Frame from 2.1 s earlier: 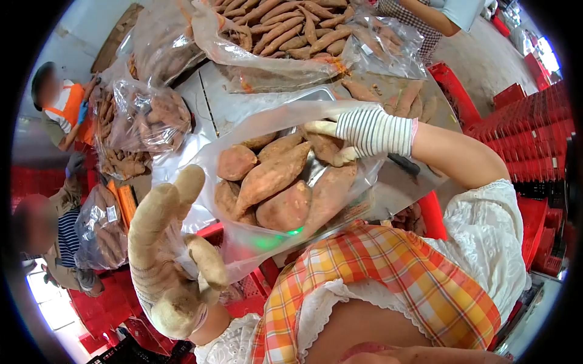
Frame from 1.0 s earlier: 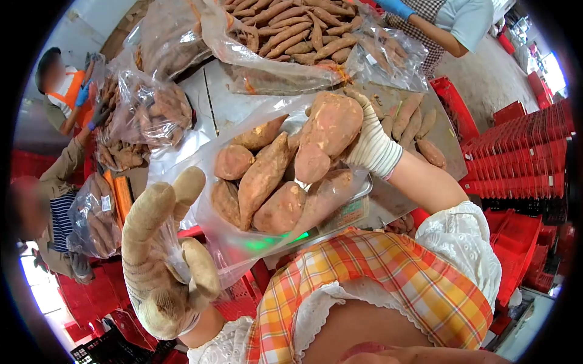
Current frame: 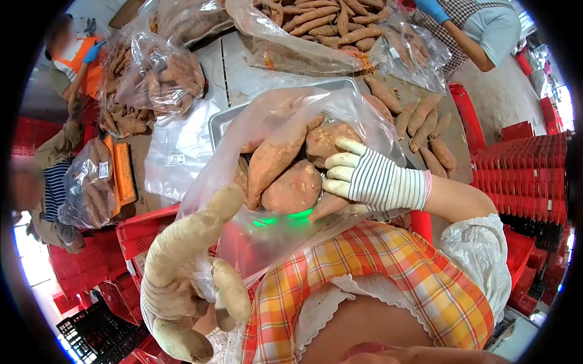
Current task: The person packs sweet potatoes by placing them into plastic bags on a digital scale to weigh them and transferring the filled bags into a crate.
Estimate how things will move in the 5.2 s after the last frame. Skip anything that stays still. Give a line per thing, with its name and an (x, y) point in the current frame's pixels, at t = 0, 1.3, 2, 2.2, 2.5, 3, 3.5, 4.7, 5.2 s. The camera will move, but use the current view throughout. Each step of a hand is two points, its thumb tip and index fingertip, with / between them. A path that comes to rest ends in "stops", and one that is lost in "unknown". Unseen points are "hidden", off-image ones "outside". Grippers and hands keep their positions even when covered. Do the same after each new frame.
clear plastic bag of sweet potatoes: (287, 173) (346, 227) (277, 312) (264, 333) (242, 316) (286, 197) (318, 248) (384, 190) (347, 136)
tapered sweet potato with knobbed end: (275, 159) (275, 159) (275, 159) (276, 188) (278, 154) stops
slender brown sweet potato: (335, 202) (334, 163) (322, 153) (296, 141) (263, 127) (300, 110) stops
left hand: (217, 331)/(178, 192) (148, 345)/(140, 202) (178, 344)/(165, 210) (109, 315)/(138, 188) (106, 302)/(118, 212) (111, 322)/(132, 193) (146, 296)/(97, 216) (244, 297)/(138, 221) (240, 273)/(100, 178)
right hand: (350, 208)/(329, 185) (377, 190)/(383, 164) (343, 193)/(333, 141) (293, 255)/(252, 220) (290, 132)/(268, 122) (328, 123)/(304, 95) (408, 151)/(381, 101) (466, 155)/(456, 126) (333, 178)/(326, 153)

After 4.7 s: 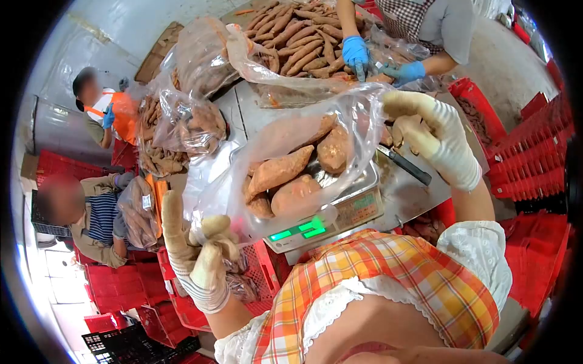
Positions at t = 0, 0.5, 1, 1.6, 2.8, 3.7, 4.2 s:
clear plastic bag of sweet potatoes: (296, 166) (301, 144) (323, 139) (322, 137) (324, 129) (332, 128) (332, 128)
long thick orange sweet potato: hidden (357, 89) (357, 89) (357, 89) (351, 88) (336, 112) (335, 111)
left hand: (217, 241)/(167, 195) (204, 207)/(150, 171) (259, 148)/(228, 119) (275, 136)/(251, 113) (278, 126)/(267, 111) (303, 109)/(287, 94) (308, 109)/(290, 89)
right hand: (397, 128)/(385, 108) (311, 182)/(303, 163) (315, 194)/(303, 167) (329, 180)/(314, 166) (368, 72)/(358, 70) (348, 108)/(343, 99) (356, 103)/(343, 91)

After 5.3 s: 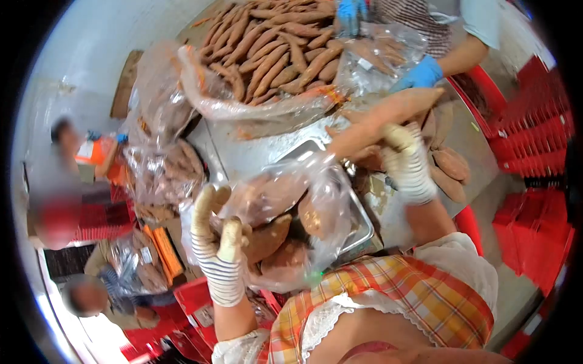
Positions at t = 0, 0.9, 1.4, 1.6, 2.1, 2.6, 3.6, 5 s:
clear plastic bag of sweet potatoes: (282, 223) (212, 337) (216, 333) (204, 338) (212, 340) (227, 345) (200, 306) (192, 297)
tapered sweet potato with knobbed end: (266, 238) (266, 238) (262, 246) (278, 247) (319, 282) (275, 276) (268, 237) (251, 231)
slender brown sweet potato: (278, 196) (278, 196) (278, 196) (278, 196) (278, 196) (274, 199) (266, 207) (265, 197)
left hand: (231, 222)/(203, 191) (211, 337)/(143, 314) (202, 354)/(167, 319) outside/(166, 317) outside/(151, 327) (208, 338)/(166, 313) (210, 346)/(146, 308) (216, 352)/(152, 316)
right hand: (382, 130)/(375, 114) (314, 259)/(297, 238) (278, 266)/(249, 245) (277, 283)/(250, 255) (333, 336)/(321, 290) (279, 304)/(256, 278) (290, 207)/(262, 187) (279, 244)/(239, 200)

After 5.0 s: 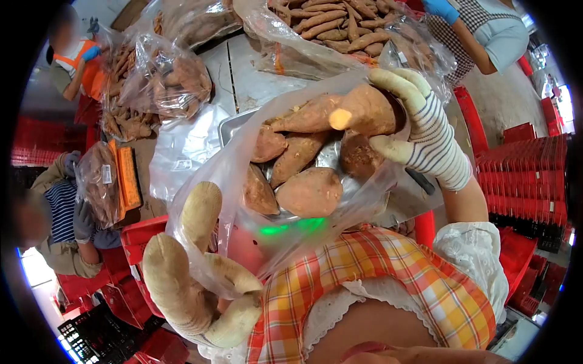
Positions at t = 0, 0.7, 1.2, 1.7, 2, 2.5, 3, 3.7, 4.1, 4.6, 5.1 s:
clear plastic bag of sweet potatoes: (296, 164) (318, 177) (405, 149) (445, 148) (402, 144) (383, 139) (391, 144) (381, 148) (375, 147) (372, 145) (337, 144)
tapered sweet potato with knobbed end: (369, 110) (368, 137) (506, 105) (394, 167) (396, 184) stops
short oval sweet potato: (449, 161) (449, 161) (449, 161) (449, 161) (449, 161) (447, 157) (466, 157) (456, 168) (460, 166) (466, 167) hidden
left hand: (268, 309)/(132, 226) (240, 314)/(103, 237) (264, 295)/(153, 195) (389, 192)/(354, 110) (339, 171)/(311, 114) (338, 141)/(324, 115) (341, 159)/(325, 127) (328, 160)/(321, 131) (317, 159)/(311, 130) (319, 157)/(308, 126) (292, 146)/(285, 124)
right hand: (381, 140)/(379, 72) (377, 159)/(383, 87) (516, 129)/(512, 110) (401, 181)/(408, 168) (413, 155)/(415, 145) (448, 159)/(455, 146) (481, 149)/(469, 135) (447, 186)/(462, 159) (456, 184)/(464, 158) (481, 155)/(481, 149) (397, 76)/(394, 68)

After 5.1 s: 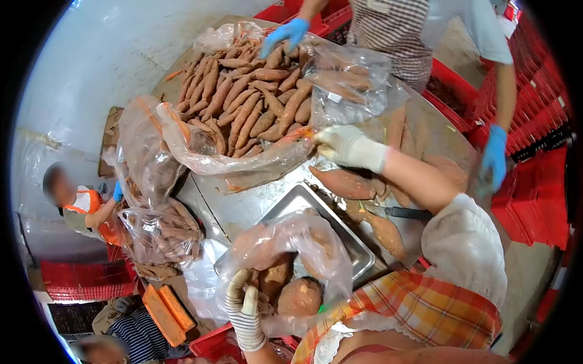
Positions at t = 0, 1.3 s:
clear plastic bag of sweet potatoes: (287, 268) (271, 324)
long pointed reddish sweet potato: (293, 106) (231, 257)
left hand: (253, 288)/(243, 272) (212, 307)/(202, 279)
right hand: (323, 148)/(317, 138) (255, 277)/(246, 258)

